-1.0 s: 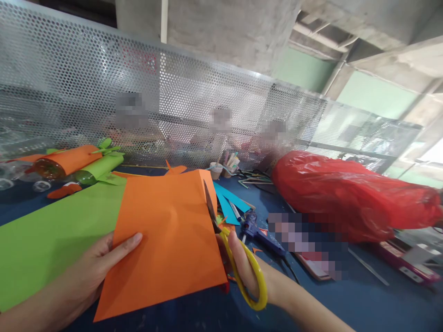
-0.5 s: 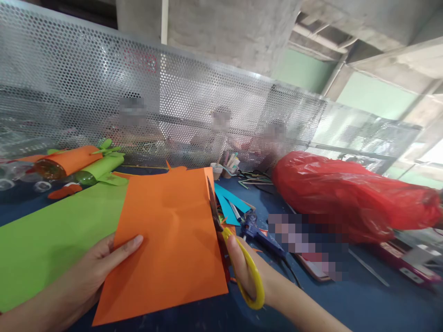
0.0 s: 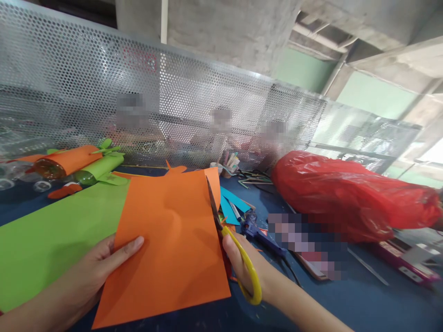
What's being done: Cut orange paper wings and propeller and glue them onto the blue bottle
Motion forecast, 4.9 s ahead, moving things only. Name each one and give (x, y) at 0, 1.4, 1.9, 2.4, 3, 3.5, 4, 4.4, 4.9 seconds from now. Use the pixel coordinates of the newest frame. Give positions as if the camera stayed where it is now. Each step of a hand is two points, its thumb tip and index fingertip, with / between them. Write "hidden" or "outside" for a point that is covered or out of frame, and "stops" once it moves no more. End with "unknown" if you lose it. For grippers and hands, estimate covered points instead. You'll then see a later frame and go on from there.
orange paper sheet: (168, 244) (170, 246) (169, 243) (170, 245) (164, 241) (171, 248) (169, 251) stops
left hand: (152, 240)/(157, 231) (154, 243)/(152, 236) (154, 239)/(156, 226) (155, 244)/(155, 235) (152, 237)/(153, 241) (152, 237)/(157, 239) (149, 249)/(151, 243) (149, 254)/(151, 240) (152, 244)/(155, 235)
right hand: (219, 232)/(211, 254) (223, 230)/(212, 250) (224, 232)/(215, 255) (220, 233)/(219, 253) (219, 231)/(224, 255) (221, 226)/(216, 249) (220, 230)/(212, 246) (219, 230)/(210, 243) (221, 228)/(213, 246)

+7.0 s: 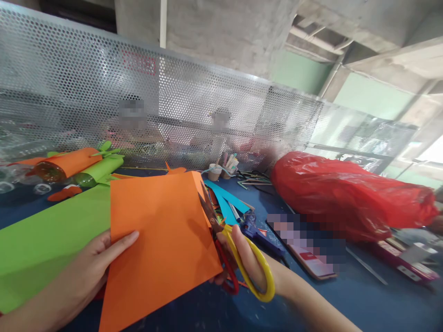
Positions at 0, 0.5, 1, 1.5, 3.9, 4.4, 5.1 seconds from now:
orange paper sheet: (159, 240) (159, 253) (152, 244) (147, 236) (169, 262) (179, 267) (184, 264)
yellow and red scissors: (224, 234) (225, 235) (225, 232) (221, 237) (224, 239) (224, 244) (228, 244)
left hand: (146, 234)/(147, 224) (146, 238)/(140, 231) unknown
right hand: (225, 219)/(216, 275) (222, 225)/(212, 263) (224, 229)/(217, 263) (221, 225)/(210, 282) (230, 229)/(216, 281) (224, 244)/(207, 261) (230, 251)/(204, 255)

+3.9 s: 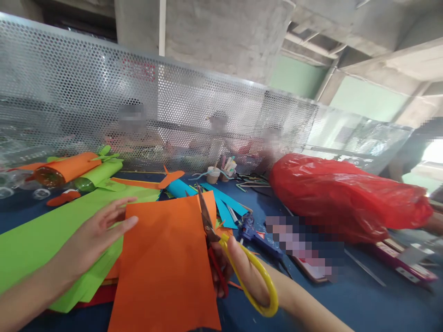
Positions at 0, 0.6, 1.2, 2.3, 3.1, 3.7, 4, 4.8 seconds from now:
orange paper sheet: (166, 266) (177, 274) (182, 267) (187, 268) (189, 270) (188, 272) (181, 254) (100, 231)
yellow and red scissors: (220, 242) (226, 250) (228, 246) (226, 247) (227, 246) (226, 243) (230, 233) (231, 237)
left hand: (133, 212)/(136, 200) (195, 201)/(188, 209) (204, 199)/(198, 208) (204, 198)/(201, 209) (203, 199)/(204, 206) (202, 199)/(201, 206) (185, 181)/(183, 188) (138, 176)/(132, 180)
right hand: (225, 231)/(212, 284) (219, 247)/(203, 264) (224, 253)/(201, 258) (225, 251)/(207, 262) (227, 250)/(209, 264) (221, 245)/(216, 263) (230, 222)/(221, 252) (229, 237)/(240, 245)

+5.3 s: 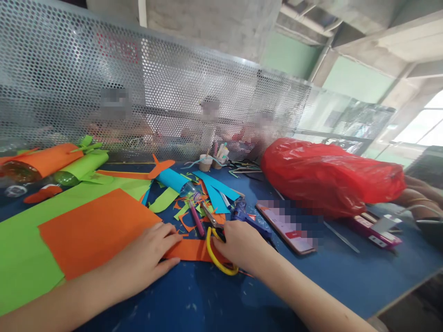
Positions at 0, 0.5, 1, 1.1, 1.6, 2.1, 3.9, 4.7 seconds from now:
yellow and red scissors: (215, 234) (216, 228) (229, 226) stops
orange paper strip: (190, 250) (199, 270) (181, 283) (181, 257) (200, 265) (180, 284) (183, 248) (185, 282)
pink pen: (197, 219) (197, 219) (191, 216) (194, 211) (221, 203) (204, 220) (219, 234) (210, 232)
left hand: (178, 256)/(183, 241) (175, 272)/(189, 265) (159, 287)/(178, 282) (151, 263)/(185, 252) (178, 242)/(187, 239) (179, 257)/(185, 242) (198, 251)/(205, 276) (198, 249)/(192, 273)
right hand: (214, 236)/(223, 239) (215, 226)/(224, 223) (202, 225)/(193, 226) (208, 212)/(198, 216) (237, 177)/(229, 192) (219, 190)/(213, 205) (189, 240)/(206, 240) (180, 241)/(198, 239)

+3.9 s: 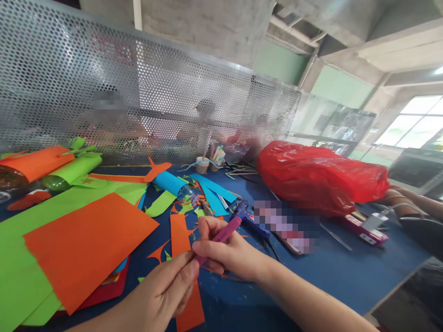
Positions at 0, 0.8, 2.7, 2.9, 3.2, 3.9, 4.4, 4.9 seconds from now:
orange paper strip: (183, 254) (186, 289) hidden hidden (192, 273) stops
pink pen: (220, 238) (210, 235) (207, 231) (205, 239) (207, 232) stops
left hand: (200, 257)/(207, 282) (198, 254)/(192, 279) unknown
right hand: (191, 246)/(207, 244) (180, 246)/(199, 243) (190, 223)/(190, 231) (186, 232)/(191, 234) (189, 227)/(198, 233) (188, 234)/(196, 237) (189, 230)/(197, 235) (190, 231)/(198, 236)

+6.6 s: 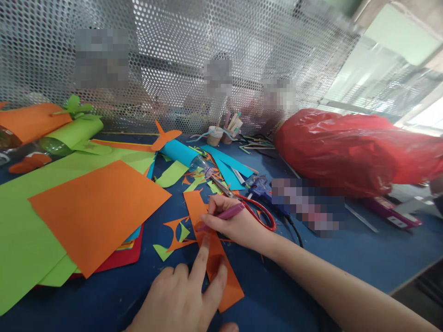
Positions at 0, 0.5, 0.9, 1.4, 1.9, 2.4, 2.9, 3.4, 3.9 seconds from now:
pink pen: (223, 217) (229, 211) (229, 208) (229, 208) (228, 208) (232, 207) (231, 211) (227, 213) (226, 204)
left hand: (224, 322)/(225, 264) (225, 321)/(224, 265) (224, 315)/(224, 262) (217, 303)/(225, 261) (227, 312)/(224, 262) (228, 317)/(224, 263) (227, 317)/(221, 264) (226, 316)/(224, 263) (217, 310)/(227, 266)
right hand: (200, 217)/(214, 221) (211, 212)/(222, 215) (211, 204)/(221, 209) (208, 205)/(219, 211) (209, 206)/(219, 211) (216, 208)/(227, 210) (215, 214)/(226, 216) (207, 209)/(218, 215) (210, 195)/(218, 200)

